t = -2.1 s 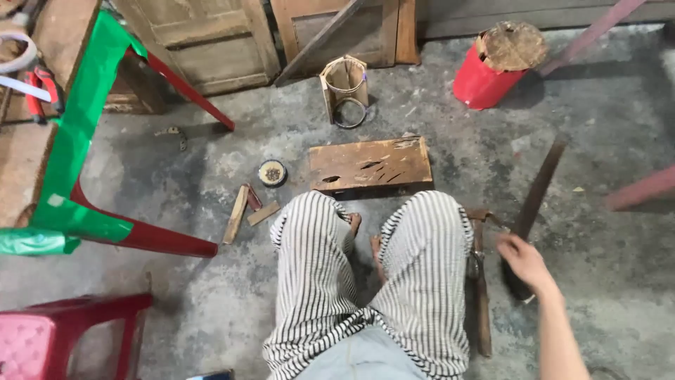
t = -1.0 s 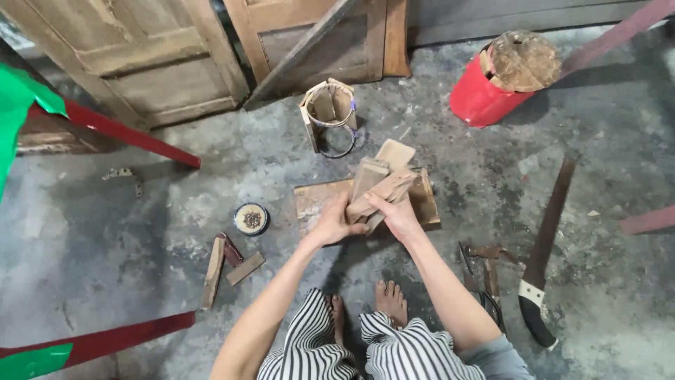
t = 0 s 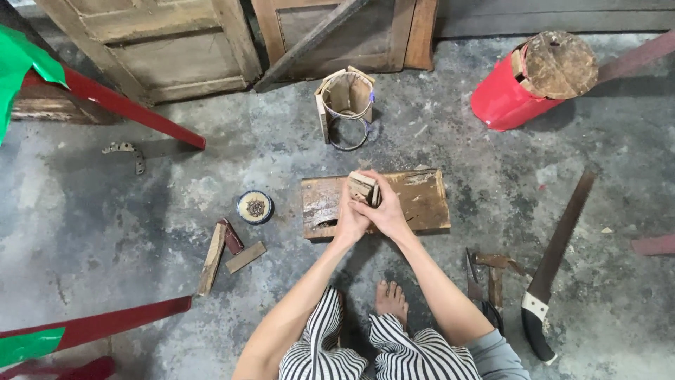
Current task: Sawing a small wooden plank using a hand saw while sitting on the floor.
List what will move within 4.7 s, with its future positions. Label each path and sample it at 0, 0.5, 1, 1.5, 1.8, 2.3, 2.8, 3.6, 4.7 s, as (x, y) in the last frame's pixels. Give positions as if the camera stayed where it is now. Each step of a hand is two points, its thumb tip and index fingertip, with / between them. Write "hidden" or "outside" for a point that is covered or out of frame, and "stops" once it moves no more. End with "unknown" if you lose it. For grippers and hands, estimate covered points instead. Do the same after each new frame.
bundle of short wooden slats: (363, 189) (369, 188) (371, 190) (370, 189) (369, 191) (367, 190) (371, 189) (356, 184) (345, 181)
left hand: (377, 208)/(358, 173) (385, 202)/(368, 176) (383, 199)/(371, 178) (386, 204)/(372, 180) (384, 212)/(377, 186) (383, 214)/(376, 171) (384, 207)/(371, 156) (373, 203)/(355, 175) (370, 210)/(365, 191)
right hand: (349, 207)/(360, 174) (358, 204)/(370, 173) (368, 201)/(377, 179) (385, 195)/(398, 167) (394, 201)/(388, 179) (377, 196)/(373, 173) (360, 204)/(373, 173) (342, 198)/(359, 169) (334, 197)/(357, 161)

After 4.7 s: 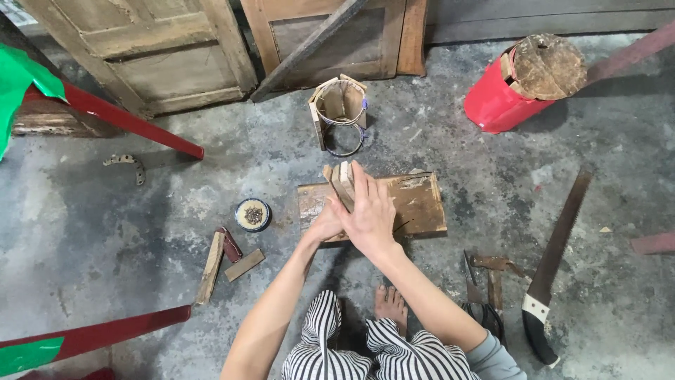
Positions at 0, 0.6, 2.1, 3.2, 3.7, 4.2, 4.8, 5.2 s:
bundle of short wooden slats: (342, 184) (336, 183) (338, 179) (366, 148) (364, 155) (358, 175) (357, 181) (369, 197)
left hand: (367, 212)/(362, 194) (339, 174)/(342, 164) (352, 193)/(337, 170) (374, 179)/(357, 167) (372, 181)/(353, 136) (369, 195)/(356, 162) (369, 190)/(353, 163) (377, 206)/(366, 180)
right hand: (331, 199)/(354, 164) (393, 191)/(365, 201) (340, 193)/(340, 165) (352, 169)/(352, 133) (343, 165)/(361, 141) (346, 177)/(352, 150) (390, 121)/(394, 97) (384, 108)/(387, 91)

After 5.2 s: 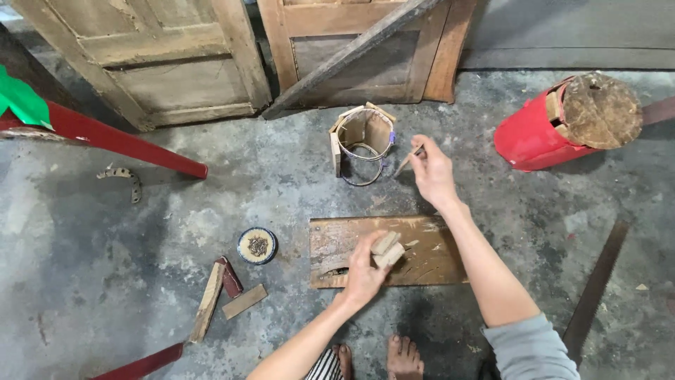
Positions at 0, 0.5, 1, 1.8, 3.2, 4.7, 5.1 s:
bundle of short wooden slats: (387, 250) (396, 268) (395, 269) (393, 271) (356, 272) stops
thin reddish-tan plank with uneven edge: (407, 160) (388, 162) (384, 165) (383, 166) (328, 169) (329, 161) (329, 162)
left hand: (395, 261)/(385, 233) (401, 275)/(394, 247) (400, 274)/(393, 247) (402, 276)/(392, 247) (371, 278)/(357, 250) (367, 285)/(355, 255) (366, 287)/(356, 257)
right hand: (411, 156)/(416, 138) (388, 163)/(395, 137) (382, 164)/(398, 134) (389, 151)/(392, 143) (321, 172)/(333, 171) (330, 161)/(343, 170) (330, 161)/(342, 170)

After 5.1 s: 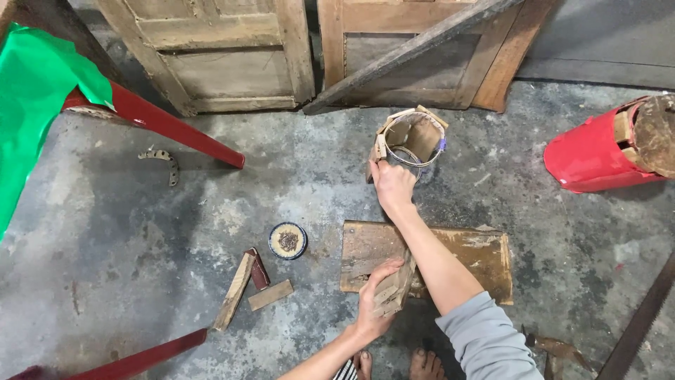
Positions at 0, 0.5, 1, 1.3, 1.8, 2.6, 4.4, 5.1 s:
bundle of short wooden slats: (393, 287) (394, 288) (393, 286) (395, 284) (354, 264) (314, 336) outside outside
thin reddish-tan plank with uneven edge: (372, 164) (375, 163) (374, 161) (359, 166) (463, 241) (541, 297) (517, 299) (526, 298)
left hand: (403, 299)/(398, 268) (406, 298)/(399, 269) (406, 297)/(399, 269) (408, 295)/(399, 267) (362, 255)/(339, 252) (301, 301)/(312, 274) unknown
right hand: (373, 162)/(384, 173) (373, 161)/(384, 173) (372, 162)/(383, 172) (365, 165)/(370, 170) (504, 248)/(491, 252) (546, 270)/(544, 268) (530, 257)/(509, 257) (565, 258)/(522, 261)

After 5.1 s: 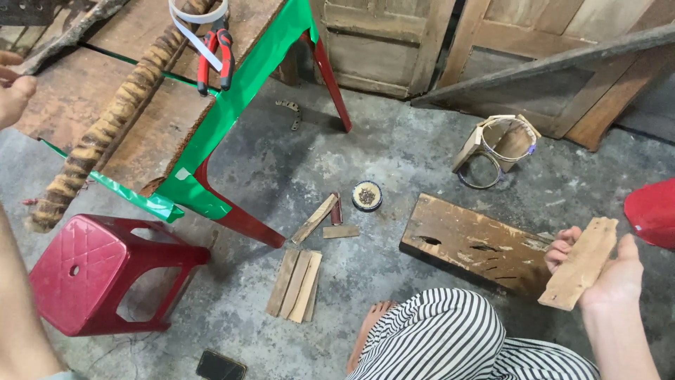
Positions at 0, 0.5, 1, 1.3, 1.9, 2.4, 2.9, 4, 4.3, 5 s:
thin reddish-tan plank with uneven edge: (579, 264) (579, 267) (592, 267) (600, 269) (592, 266) (585, 263) (584, 257) (627, 261) (605, 259) (632, 267)
long narrow pale wood scrap: (314, 218) (314, 218) (314, 218) (314, 218) (308, 219) (300, 234) (300, 234) (300, 234) (304, 243) (306, 239)
short dark red wood piece: (336, 209) (336, 209) (336, 209) (336, 209) (336, 209) (333, 207) (342, 208) (329, 244) (325, 229) (325, 229)
left hand: (28, 76)/(17, 56) (104, 169)/(89, 120) (124, 178)/(117, 138) (306, 236)/(310, 223) (303, 244)/(294, 233) (341, 218)/(336, 216) (345, 221)/(342, 215) (326, 249)/(320, 236) (319, 272)/(300, 252) (324, 301)/(310, 271)
right hand: (626, 236)/(583, 227) (603, 230)/(579, 226) (619, 231)/(592, 228) (632, 240)/(607, 230) (633, 243)/(596, 226) (622, 234)/(590, 224) (631, 231)/(586, 220) (642, 231)/(624, 200) (630, 227)/(609, 200) outside/(651, 233)

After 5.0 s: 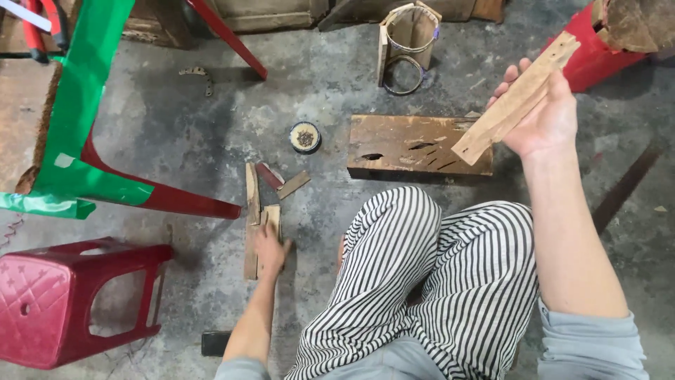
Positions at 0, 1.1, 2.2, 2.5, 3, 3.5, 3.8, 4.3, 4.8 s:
thin reddish-tan plank with uneven edge: (517, 98) (578, 77) (461, 106) (429, 125) (409, 130) (437, 111) stops
small flat brown wood piece: (293, 185) (324, 136) hidden hidden hidden hidden hidden hidden hidden
left hand: (290, 241)/(267, 218) (327, 155)/(327, 140) (420, 141)/(426, 118) (388, 120)/(386, 128) (366, 136)/(368, 130) (380, 39)/(378, 25) outside outside (418, 145)/(424, 134)
right hand: (556, 70)/(529, 61) (556, 70)/(584, 40) (467, 130)/(457, 106) (405, 139)/(393, 119) (399, 145)/(395, 120) (356, 138)/(342, 69) (307, 102)/(270, 66) (276, 261)/(221, 234) (492, 215)/(500, 202)

